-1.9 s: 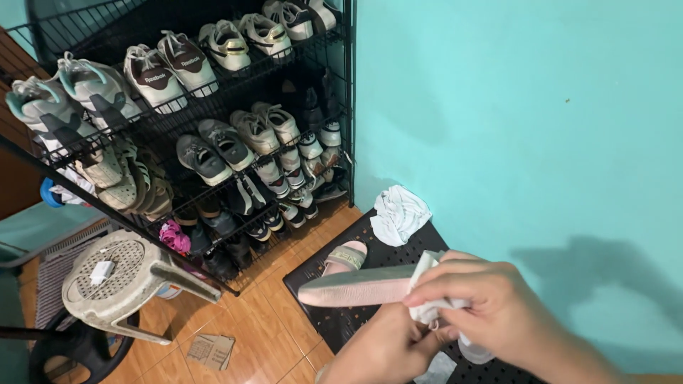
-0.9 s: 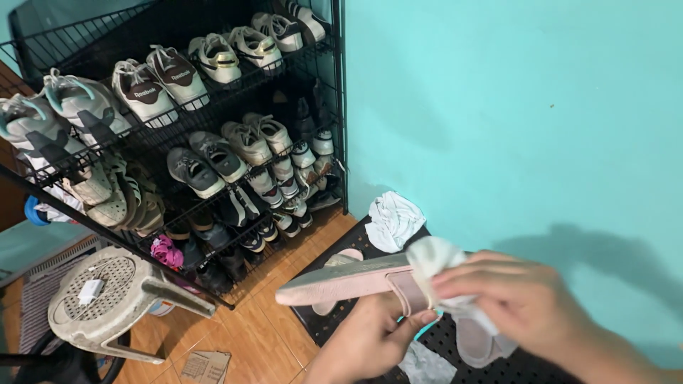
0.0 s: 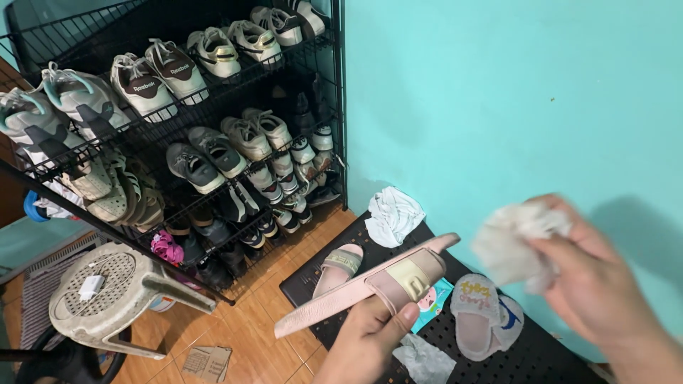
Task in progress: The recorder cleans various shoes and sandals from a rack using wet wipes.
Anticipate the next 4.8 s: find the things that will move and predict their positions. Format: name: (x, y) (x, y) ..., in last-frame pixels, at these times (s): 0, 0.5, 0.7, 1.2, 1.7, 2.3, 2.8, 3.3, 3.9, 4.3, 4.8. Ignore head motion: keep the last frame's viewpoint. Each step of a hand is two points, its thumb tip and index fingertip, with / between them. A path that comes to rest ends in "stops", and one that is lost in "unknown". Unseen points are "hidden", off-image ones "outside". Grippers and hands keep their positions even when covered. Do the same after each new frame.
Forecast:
pink slide sandal with cream lettering: (371, 286) (384, 284) (389, 286) (390, 283) (377, 276) (404, 282) (392, 280) (402, 286) (379, 252) (368, 224) (375, 239)
crumpled white wet wipe: (514, 245) (402, 263) (419, 240) (415, 230) (423, 286) (423, 253) (447, 280) (421, 262) (411, 255) (388, 244) (412, 220)
left hand: (417, 311)/(428, 279) (326, 275)/(415, 255) (320, 273)/(410, 256) (311, 269)/(401, 247) (347, 271)/(377, 239) (406, 272)/(405, 234) (395, 264)/(402, 225) (423, 279)/(418, 239) (381, 238)/(388, 216) (344, 203)/(360, 183) (343, 219)/(370, 192)
right hand: (538, 236)/(523, 222) (412, 285)/(405, 265) (425, 271)/(419, 269) (420, 265)/(406, 262) (447, 300)/(440, 306) (458, 267)/(441, 247) (461, 286)/(453, 267) (438, 258)/(422, 240) (428, 257)/(413, 242) (409, 256)/(395, 242) (423, 216)/(415, 203)

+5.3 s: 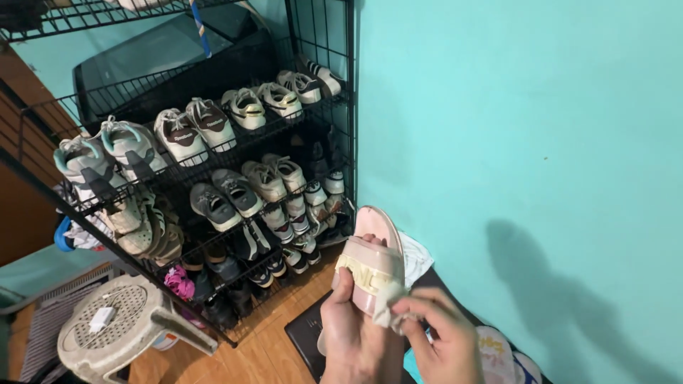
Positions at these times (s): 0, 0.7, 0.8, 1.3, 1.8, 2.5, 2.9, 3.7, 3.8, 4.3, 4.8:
pink slide sandal with cream lettering: (368, 288) (380, 300) (363, 295) (368, 295) (373, 304) (365, 294) (356, 292) (404, 295) (401, 296) (361, 289) (366, 293)
crumpled white wet wipe: (391, 306) (397, 264) (397, 334) (411, 318) (418, 301) (399, 313) (387, 323) (399, 325) (400, 326) (408, 327) (409, 342)
left hand: (339, 267)/(364, 241) (356, 282)/(379, 260) (338, 279)/(356, 262) (343, 279)/(361, 261) (317, 285)/(365, 275) (329, 301)/(376, 283) (312, 307)/(369, 275) (352, 294)/(410, 275) (353, 296)/(406, 281) (308, 285)/(363, 261) (319, 292)/(373, 271)
right hand: (411, 299)/(403, 298) (413, 270)/(412, 272) (407, 346)/(405, 343) (397, 333)/(401, 307) (414, 309)/(402, 293) (414, 310)/(402, 299) (408, 325)/(391, 313) (362, 313)/(369, 297) (361, 309)/(369, 232) (438, 361)/(391, 332) (418, 360)/(410, 340)

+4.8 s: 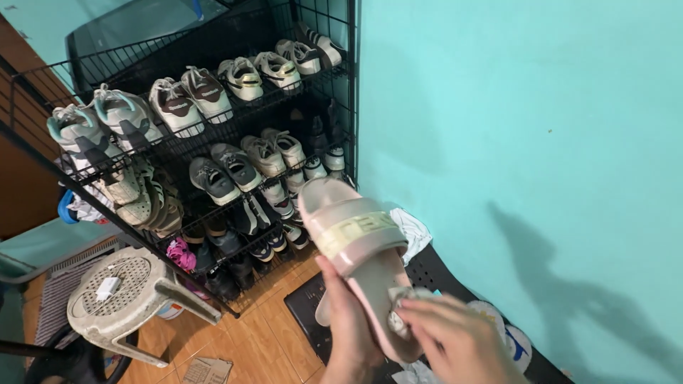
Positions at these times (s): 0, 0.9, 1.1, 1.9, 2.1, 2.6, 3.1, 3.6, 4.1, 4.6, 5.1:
pink slide sandal with cream lettering: (363, 263) (376, 277) (374, 272) (328, 233) (335, 230) (323, 235) (337, 248) (358, 264) (333, 231) (333, 229) (356, 241)
crumpled white wet wipe: (403, 311) (384, 337) (366, 335) (329, 289) (327, 275) (395, 266) (376, 283) (407, 299) (388, 272) (392, 257) (403, 265)
left hand: (316, 262)/(370, 243) (332, 260)/(384, 256) (339, 256)/(381, 254) (307, 223)/(332, 217) (316, 226)/(333, 220) (296, 220)/(336, 222) (350, 246)/(358, 245) (372, 262)/(382, 261) (346, 229)/(357, 230) (342, 223)/(353, 224) (348, 224)/(369, 219)
right hand: (412, 328)/(405, 309) (402, 342)/(403, 338) (383, 346)/(380, 337) (339, 293)/(335, 288) (335, 272)/(339, 272) (419, 291)/(412, 284) (390, 311)/(395, 296) (414, 333)/(435, 319) (390, 292)/(415, 284) (392, 275)/(417, 272) (406, 280)/(434, 281)

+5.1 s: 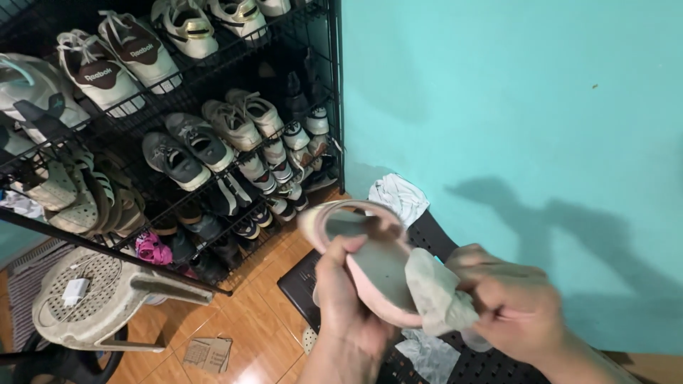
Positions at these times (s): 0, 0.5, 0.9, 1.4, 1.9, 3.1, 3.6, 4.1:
pink slide sandal with cream lettering: (368, 256) (398, 270) (391, 272) (409, 290) (408, 280) hidden hidden (447, 269)
crumpled white wet wipe: (438, 293) (488, 252) (396, 298) (484, 192) hidden (590, 149) (536, 190) (581, 195)
left hand: (357, 238)/(381, 222) (388, 264)/(404, 254) (383, 279)/(402, 272) (389, 291)/(390, 255) (398, 290)/(379, 244) unknown
right hand: (444, 317)/(482, 317) (519, 247)/(493, 231) (432, 321)/(417, 320) (500, 183)/(495, 164) (472, 257)/(465, 247) (624, 138)/(622, 122) (536, 228)/(534, 208) (609, 205)/(615, 162)

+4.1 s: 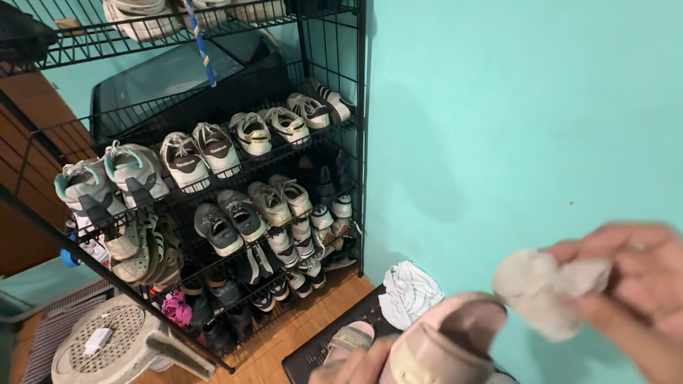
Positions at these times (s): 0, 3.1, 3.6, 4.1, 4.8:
pink slide sandal with cream lettering: (443, 352) (264, 266) stops
pink slide sandal with cream lettering: (346, 348) (359, 371) (379, 379) (399, 354) (475, 262)
crumpled white wet wipe: (544, 288) hidden hidden (415, 357) (455, 280)
left hand: (393, 353)/(385, 333) (347, 376)/(337, 368) outside/(363, 378) unknown

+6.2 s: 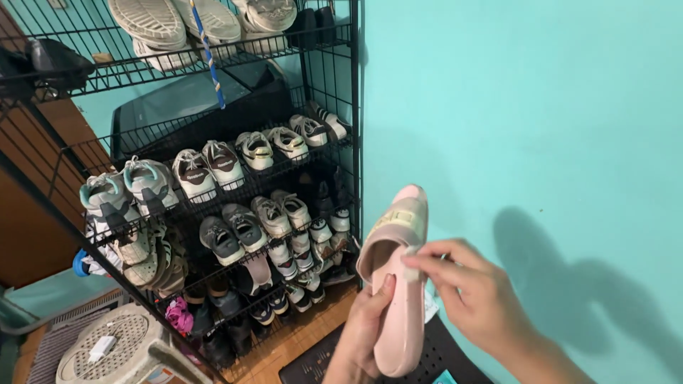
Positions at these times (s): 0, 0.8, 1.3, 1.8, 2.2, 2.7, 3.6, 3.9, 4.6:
pink slide sandal with cream lettering: (397, 272) (378, 277) (376, 290) (384, 301) (414, 308) (409, 302) (422, 312) stops
crumpled white wet wipe: (412, 267) (426, 221) (373, 280) (402, 223) (445, 222) (457, 277) (447, 262) (437, 260) (433, 262)
left hand: (386, 276)/(402, 272) (367, 283)/(391, 283) (361, 305)/(384, 303) (364, 320)/(384, 307) (381, 338)/(405, 313) (391, 327)/(406, 308) (395, 333)/(399, 278) (382, 325)/(398, 279) (385, 317)/(385, 299)
right hand: (440, 297)/(408, 272) (444, 245)/(421, 233) (412, 266)/(409, 270) (431, 235)/(415, 222) (471, 231)/(455, 213) (484, 291)/(472, 275) (468, 277)/(453, 269) (460, 273)/(443, 267) (434, 299)/(417, 292)

